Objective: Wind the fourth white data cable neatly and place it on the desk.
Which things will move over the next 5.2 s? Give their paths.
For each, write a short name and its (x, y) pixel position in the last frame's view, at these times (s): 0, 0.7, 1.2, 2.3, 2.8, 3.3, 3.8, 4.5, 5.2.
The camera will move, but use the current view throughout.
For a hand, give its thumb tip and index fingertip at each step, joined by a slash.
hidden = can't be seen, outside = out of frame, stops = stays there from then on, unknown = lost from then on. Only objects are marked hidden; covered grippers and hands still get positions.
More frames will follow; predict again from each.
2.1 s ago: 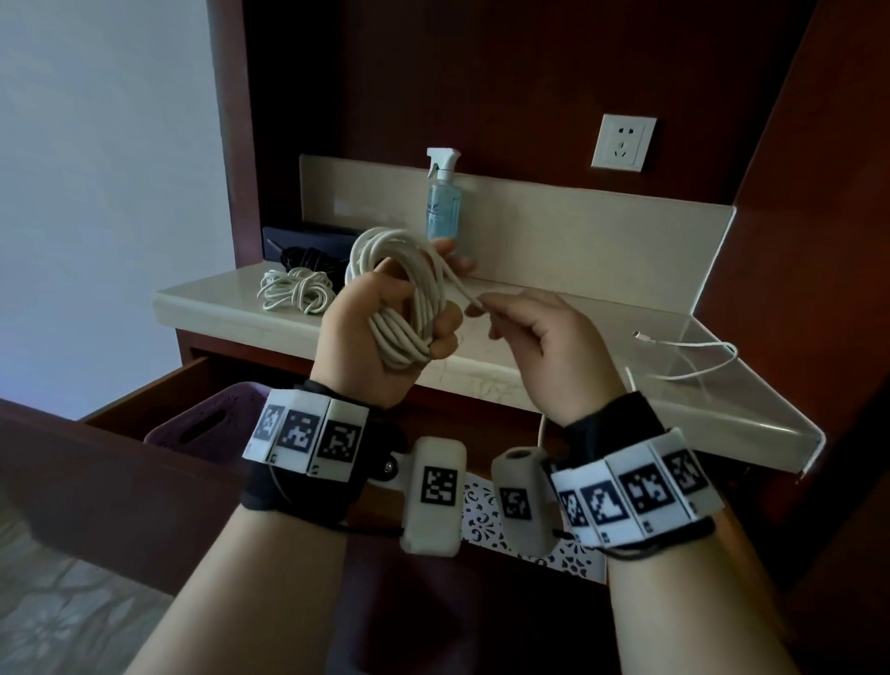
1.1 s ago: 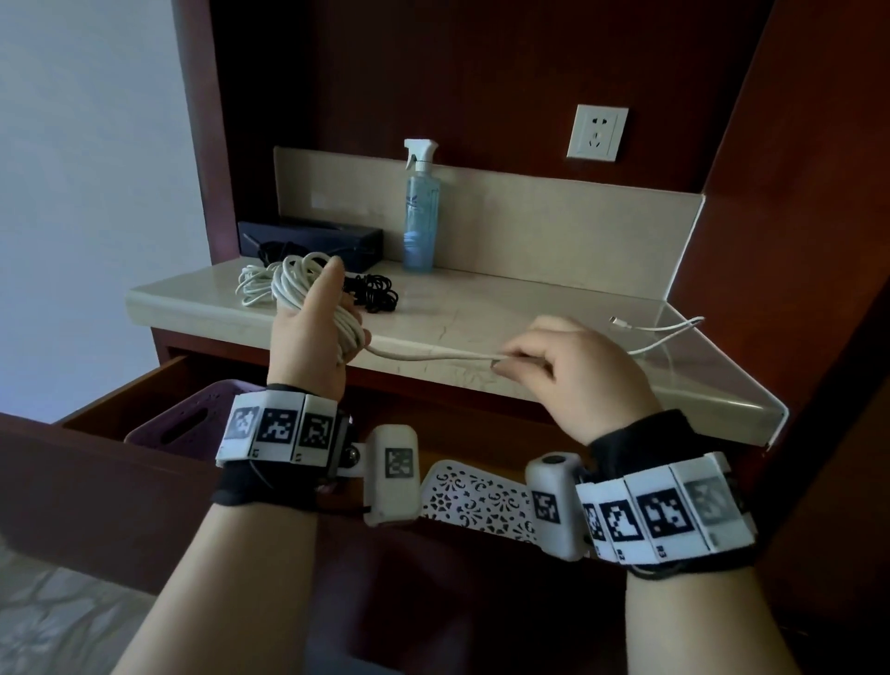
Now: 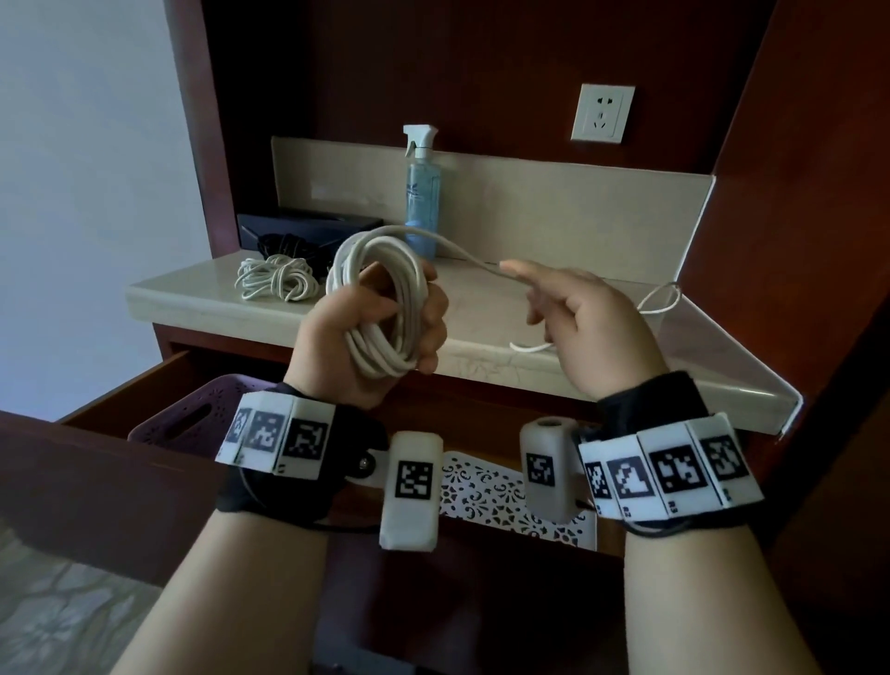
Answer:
long white data cable: (381, 299) (370, 297) (325, 290) (381, 289) (366, 286) (373, 277) (369, 274) (380, 278) (439, 260)
left hand: (414, 302)/(443, 275) (388, 305)/(410, 278) (379, 262)/(362, 280) (414, 304)/(444, 259) (394, 278)/(431, 244) (408, 275)/(413, 251) (423, 260)/(410, 265) (436, 248)/(433, 267) (498, 260)/(497, 252)
right hand: (533, 286)/(498, 255) (515, 334)/(497, 340) (496, 345)/(485, 350) (516, 284)/(494, 308) (467, 299)/(466, 316) (456, 326)/(441, 342) (496, 343)/(491, 349) (500, 339)/(485, 348) (519, 282)/(476, 336)

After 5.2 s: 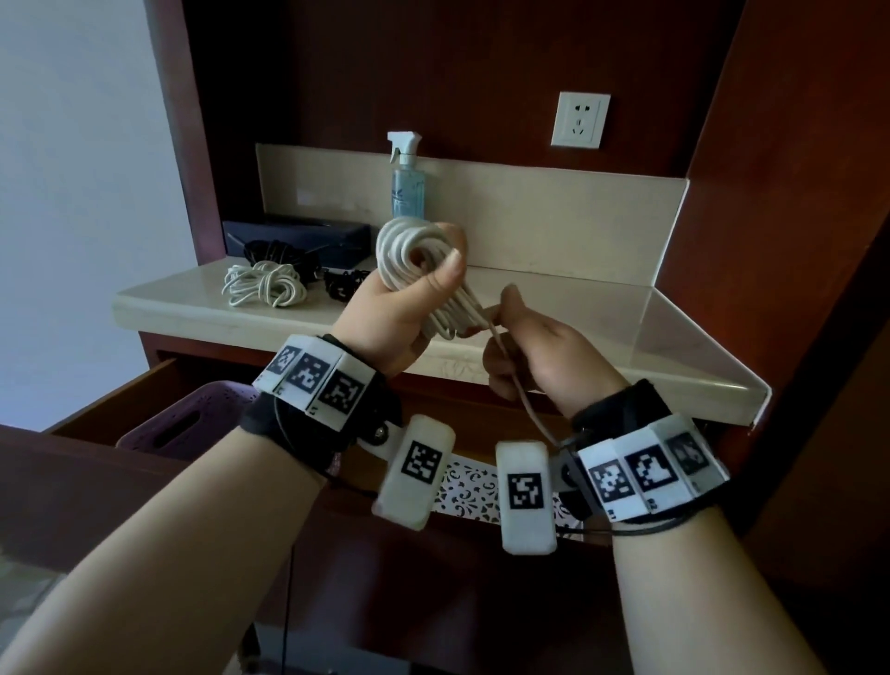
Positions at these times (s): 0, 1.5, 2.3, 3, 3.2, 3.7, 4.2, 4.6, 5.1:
long white data cable: (421, 264) (458, 280) (453, 304) (465, 330) (454, 328) (479, 349) (418, 242) (438, 315) (468, 260)
left hand: (476, 264)/(476, 256) (438, 319)/(456, 221) (438, 365)/(436, 346) (456, 361)/(444, 350) (443, 352)/(435, 340) (459, 382)/(448, 366) (423, 289)/(409, 286) (418, 330)/(409, 314) (470, 302)/(443, 262)
right hand: (498, 284)/(459, 337) (477, 264)/(486, 266) (477, 354)/(434, 242) (497, 344)/(499, 344) (474, 349)/(480, 343) (452, 269)/(442, 275) (431, 288)/(439, 308) (416, 278)/(425, 290) (458, 256)/(462, 264)

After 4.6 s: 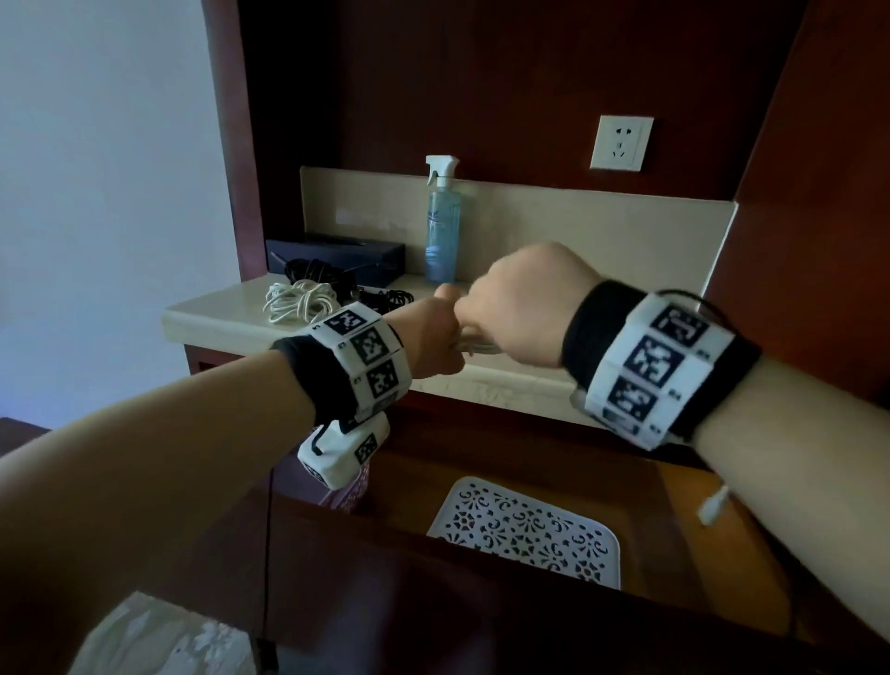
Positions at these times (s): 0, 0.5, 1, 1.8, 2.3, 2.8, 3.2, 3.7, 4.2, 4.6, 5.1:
long white data cable: (476, 342) (509, 287) (452, 276) (485, 276) (472, 341) (505, 358) (500, 357) (500, 348) (497, 347) (488, 340) (473, 338)
left hand: (454, 355)/(446, 339) (512, 332)/(484, 289) (449, 309)/(443, 270) (514, 314)/(478, 269) (476, 376)/(452, 323) (512, 351)/(484, 341) (504, 365)/(494, 334) (507, 372)/(499, 316) (472, 320)/(476, 309) (456, 336)/(474, 310) (452, 333)/(461, 311)
right hand: (457, 305)/(464, 317) (499, 283)/(502, 291) (484, 310)/(488, 315) (508, 308)/(516, 337) (494, 334)/(518, 352) (495, 317)/(501, 322) (495, 316)/(507, 316) (508, 309)/(535, 267) (515, 303)/(499, 276) (503, 300)/(496, 274) (491, 318)/(484, 321)

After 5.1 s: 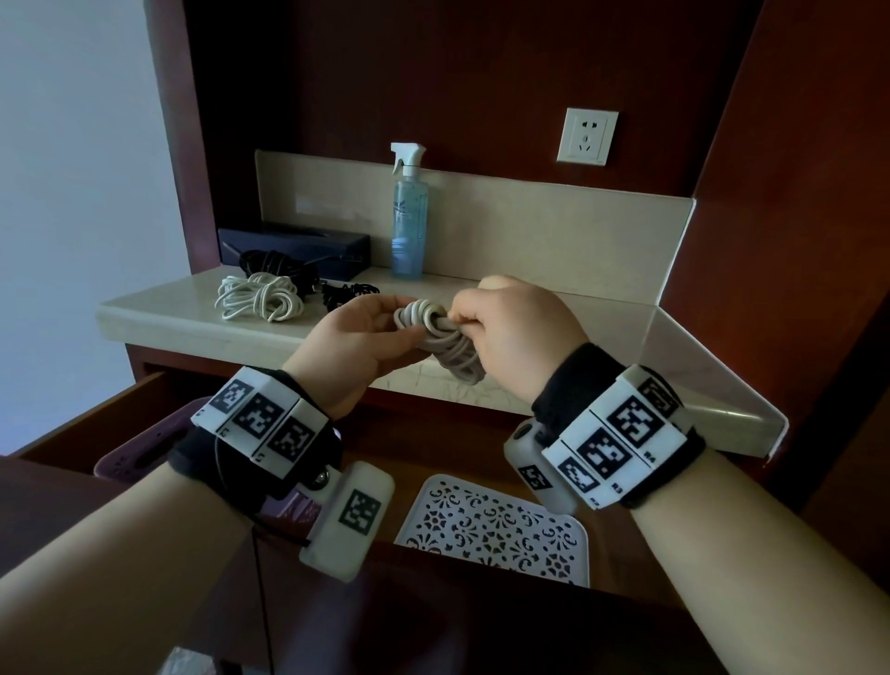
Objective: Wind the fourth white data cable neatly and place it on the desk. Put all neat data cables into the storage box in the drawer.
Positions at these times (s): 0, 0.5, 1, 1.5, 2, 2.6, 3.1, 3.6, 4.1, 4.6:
long white data cable: (442, 335) (433, 330) (432, 328) (437, 317) (412, 289) (429, 285) (436, 276) (383, 305) (188, 303) (177, 384)
left hand: (421, 330)/(429, 307) (431, 326)/(431, 290) (426, 301)/(424, 291) (424, 295)/(420, 286) (401, 264)/(396, 253) (406, 262)/(412, 251) (386, 251)/(393, 232) (358, 297)/(370, 264) (170, 293)/(178, 282) (113, 379)/(164, 332)
right hand: (461, 314)/(453, 318) (444, 316)/(455, 316) (447, 311)/(463, 295) (454, 296)/(482, 266) (422, 267)/(438, 228) (408, 275)/(423, 245) (407, 279)/(453, 233) (348, 315)/(376, 268) (195, 323)/(194, 280) (178, 398)/(187, 369)

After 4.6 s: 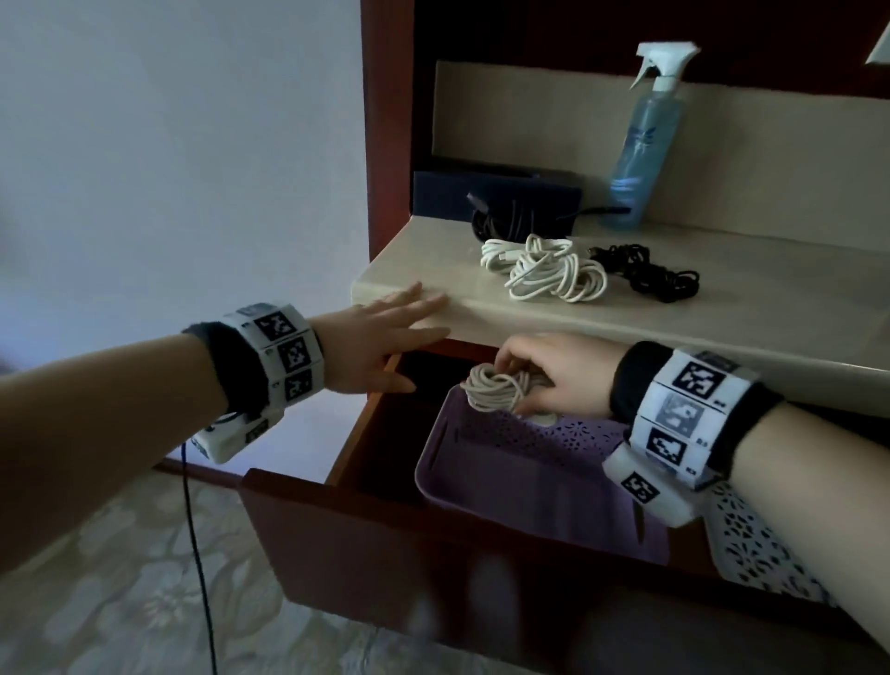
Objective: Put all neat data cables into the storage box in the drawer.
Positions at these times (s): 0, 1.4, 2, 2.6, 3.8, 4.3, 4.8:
long white data cable: (501, 390) (492, 448) stops
coiled white data cable: (555, 274) (555, 274) (556, 276) (554, 284) (499, 456) (498, 471) (497, 485)
left hand: (419, 382)/(450, 319) (425, 421)/(452, 410) (533, 279)/(535, 264) (534, 273)/(540, 266) (468, 461)/(481, 449) unknown
right hand: (510, 408)/(493, 367) (490, 410)/(489, 399) (590, 275)/(567, 251) (579, 286)/(570, 262) (516, 452)/(519, 444) unknown

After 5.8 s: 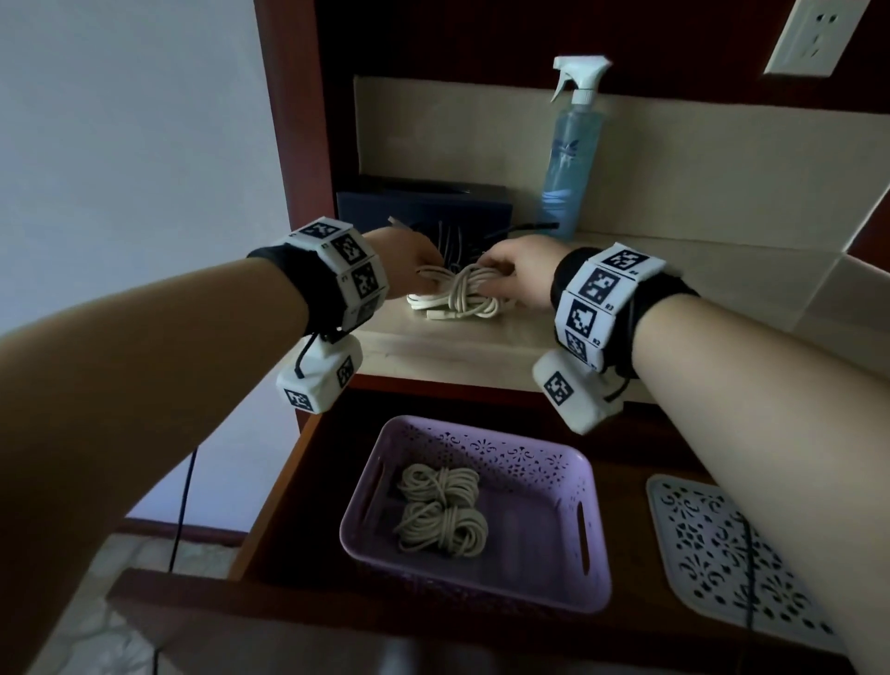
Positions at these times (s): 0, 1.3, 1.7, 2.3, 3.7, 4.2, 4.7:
coiled white data cable: (456, 291) (433, 546) (432, 539) (439, 553) stops
small coiled black cable: (593, 298) (593, 298) (593, 298) (593, 298) (534, 480) (517, 516) (520, 526)
right hand: (476, 284)/(475, 257) (465, 543)/(457, 533) (452, 532)/(448, 529) (600, 305)/(593, 271) (546, 489)/(547, 472) (540, 501)/(534, 502) (543, 486)/(555, 479)

